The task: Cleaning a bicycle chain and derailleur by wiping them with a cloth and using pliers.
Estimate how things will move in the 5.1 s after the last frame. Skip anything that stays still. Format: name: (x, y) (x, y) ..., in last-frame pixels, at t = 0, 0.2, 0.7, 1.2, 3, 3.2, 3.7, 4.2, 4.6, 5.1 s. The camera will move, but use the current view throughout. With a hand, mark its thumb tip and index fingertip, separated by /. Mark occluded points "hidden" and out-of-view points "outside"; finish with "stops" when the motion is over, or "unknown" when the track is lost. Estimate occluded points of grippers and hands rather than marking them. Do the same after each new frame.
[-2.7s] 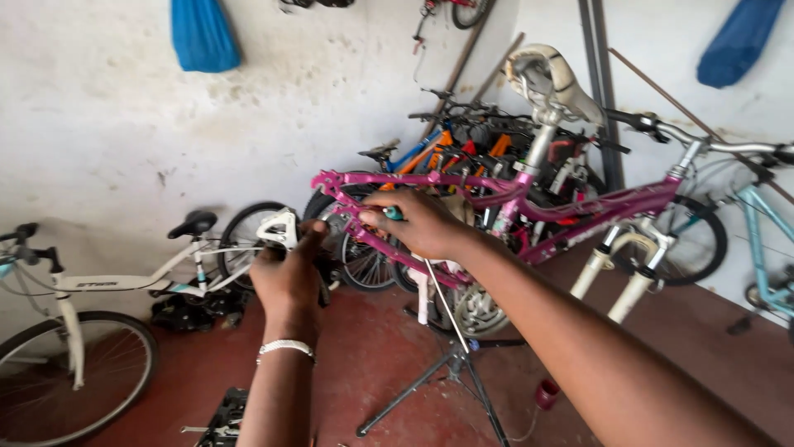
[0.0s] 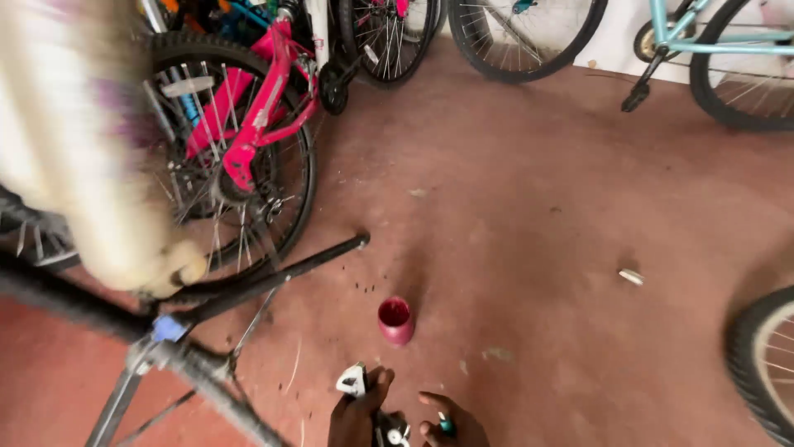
silver and black rear derailleur: (375, 412) (366, 380) (341, 369) (330, 379) hidden hidden hidden hidden hidden hidden
teal T-handle hex key: (445, 426) (409, 357) (366, 354) (388, 336) hidden hidden hidden hidden hidden hidden
left hand: (383, 383)/(385, 377) (366, 350)/(369, 349) (340, 341)/(341, 336) (327, 349)/(327, 345) unknown
right hand: (421, 431)/(424, 403) (407, 366)/(394, 336) (369, 362)/(360, 334) (375, 355)/(365, 328) unknown

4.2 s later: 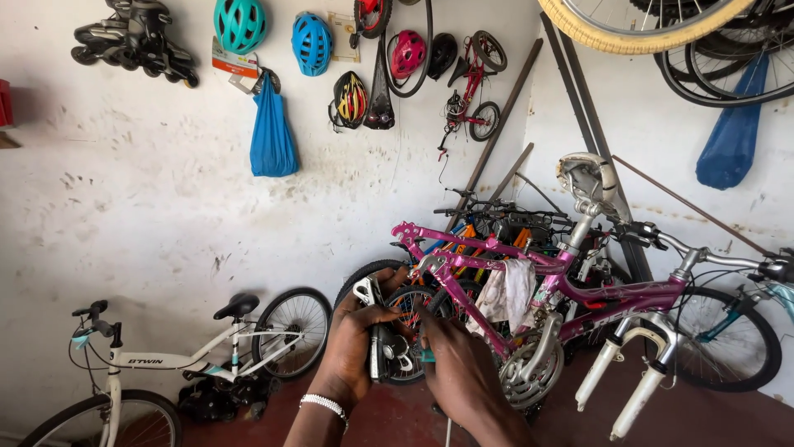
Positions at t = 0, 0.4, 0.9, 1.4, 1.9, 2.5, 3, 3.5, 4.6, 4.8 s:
teal T-handle hex key: (428, 356) (448, 349) (447, 349) (445, 353) (423, 371) (533, 332) (458, 323) (444, 282) (543, 345) (469, 370)
dirty white cloth: (507, 293) (507, 293) (507, 293) (507, 293) (507, 293) (515, 304) (446, 279) (436, 313) (503, 312) (520, 298)
left hand: (387, 317)/(391, 274) (392, 318)/(397, 273) (387, 316)/(397, 278) (391, 321)/(399, 277) (391, 321)/(401, 285) (395, 327)/(400, 285) (397, 322)/(401, 285) (390, 322)/(399, 291) (377, 301)/(382, 284) (378, 280)/(387, 297)
right hand: (440, 360)/(421, 299) (455, 354)/(433, 279) (457, 355)/(421, 283) (447, 359)/(435, 282) (440, 356)/(433, 293) (516, 323)/(554, 294) (447, 319)/(441, 286) (443, 276)/(433, 250) (527, 325)/(526, 339) (427, 362)/(433, 325)

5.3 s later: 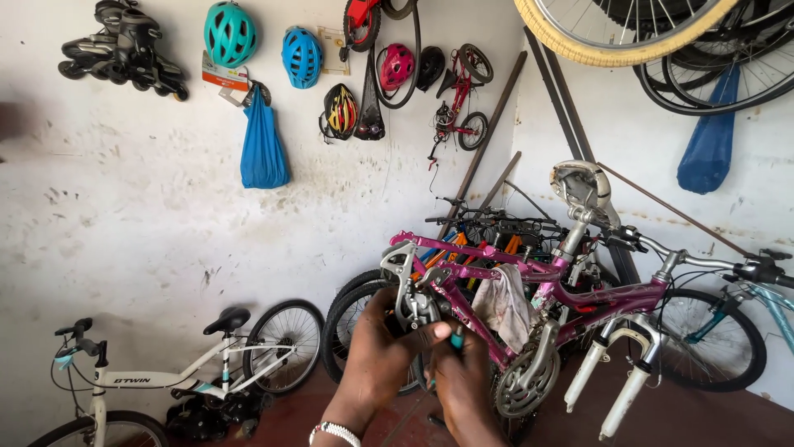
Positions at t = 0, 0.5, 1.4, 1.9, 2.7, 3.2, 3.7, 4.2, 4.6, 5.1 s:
silver and black rear derailleur: (411, 288) (403, 266) (392, 262) (396, 258) (410, 253) (421, 236) (419, 238) (420, 241) (417, 238) (420, 244)
teal T-handle hex key: (457, 341) (469, 408) (486, 333) (443, 305) (442, 303) (451, 292) (442, 291) (440, 294) (443, 290) (455, 281)
left hand: (445, 331)/(425, 300) (423, 307)/(409, 282) (405, 301)/(393, 261) (410, 301)/(403, 268) (426, 294)/(404, 254) (436, 270)/(420, 256) (424, 272)/(413, 263) (422, 276)/(409, 252) (424, 272)/(415, 262) (437, 255)/(406, 260)
right hand: (437, 339)/(429, 351) (454, 356)/(457, 383) (470, 344)/(472, 324) (436, 314)/(435, 297) (441, 314)/(446, 296) (446, 300)/(449, 286) (439, 303)/(442, 293) (436, 304)/(443, 293) (443, 302)/(445, 293) (450, 286)/(444, 278)

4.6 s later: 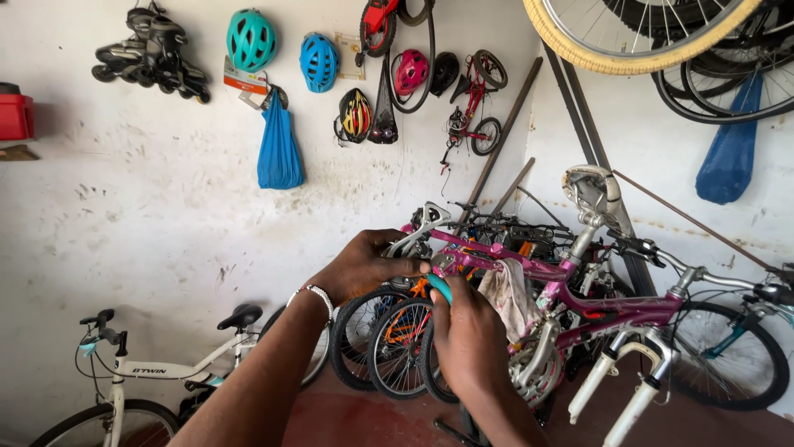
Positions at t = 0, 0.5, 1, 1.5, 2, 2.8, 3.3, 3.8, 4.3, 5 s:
silver and black rear derailleur: (417, 237) (420, 244) (419, 238) (422, 238) (422, 242) (417, 242) (420, 243) (426, 252) (422, 240) (417, 235)
teal T-handle hex key: (442, 289) (454, 281) (464, 274) (453, 290) (444, 294) (430, 312) (430, 309) (426, 309) (438, 288) (445, 289)
left hand: (423, 270)/(415, 261) (436, 254)/(407, 260) (439, 251)/(405, 267) (431, 269)/(413, 264) (434, 261)/(409, 270) (423, 275)/(412, 269) (424, 277)/(411, 263) (419, 287)/(415, 265) (419, 270)/(419, 262) (417, 262)/(404, 245)
right hand: (441, 301)/(444, 292) (449, 285)/(443, 278) (452, 280)/(467, 262) (444, 297)/(446, 285) (437, 298)/(438, 293) (438, 289)/(422, 304) (400, 343)/(427, 302) (412, 331)/(418, 311) (434, 287)/(443, 287) (454, 307)/(478, 282)

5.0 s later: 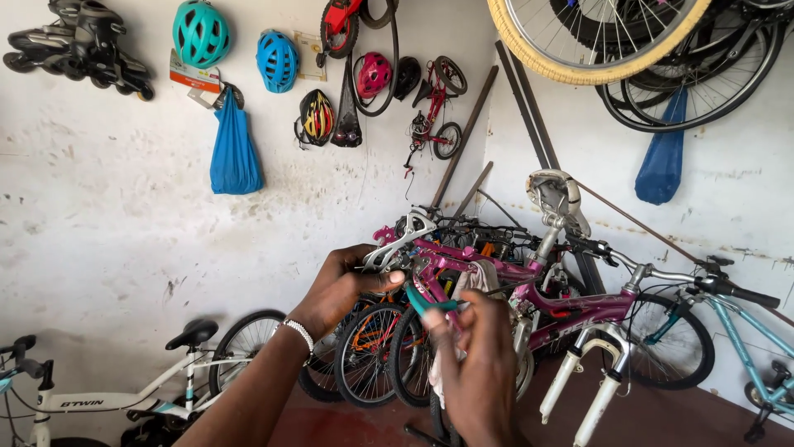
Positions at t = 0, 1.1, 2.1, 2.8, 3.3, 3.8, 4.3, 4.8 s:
silver and black rear derailleur: (396, 248) (405, 252) (401, 259) (400, 266) (395, 267) (396, 272) (403, 283) (401, 280)
teal T-handle hex key: (428, 305) (425, 317) (432, 319) (426, 325) (433, 332) (426, 332) (430, 340) (434, 336)
left hand: (398, 278)/(381, 258) (405, 281)/(398, 272) (404, 291)/(396, 270) (401, 294)/(397, 283) (387, 279)/(396, 277) (386, 282)/(393, 283) (385, 291)/(385, 299) (385, 287)/(391, 300)
right hand: (439, 324)/(462, 297) (411, 341)/(424, 305) (460, 312)/(454, 315) (403, 337)/(435, 314) (411, 311)/(448, 295) (474, 340)/(502, 321) (377, 426)/(354, 380) (488, 317)/(470, 282)

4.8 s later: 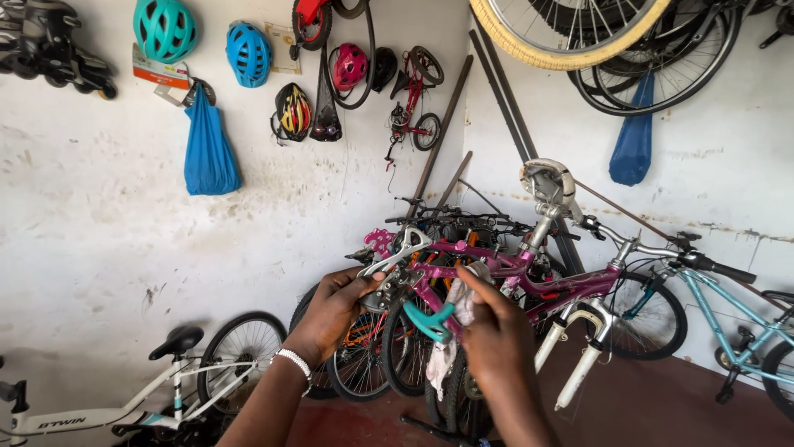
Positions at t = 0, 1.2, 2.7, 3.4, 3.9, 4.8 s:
silver and black rear derailleur: (392, 269) (388, 279) (375, 292) (376, 293) (377, 308) (368, 306)
teal T-handle hex key: (428, 322) (422, 328) (422, 345) (423, 344) (416, 351) (473, 330)
left hand: (377, 277)/(383, 290) (373, 285)/(386, 284) (364, 312)/(376, 300) (363, 304)/(373, 290) (365, 312)/(376, 300) (358, 312)/(371, 303)
right hand: (479, 301)/(460, 267) outside/(336, 391) (379, 389)/(348, 360) (470, 329)/(487, 290) (397, 345)/(429, 346) (472, 316)/(477, 294)

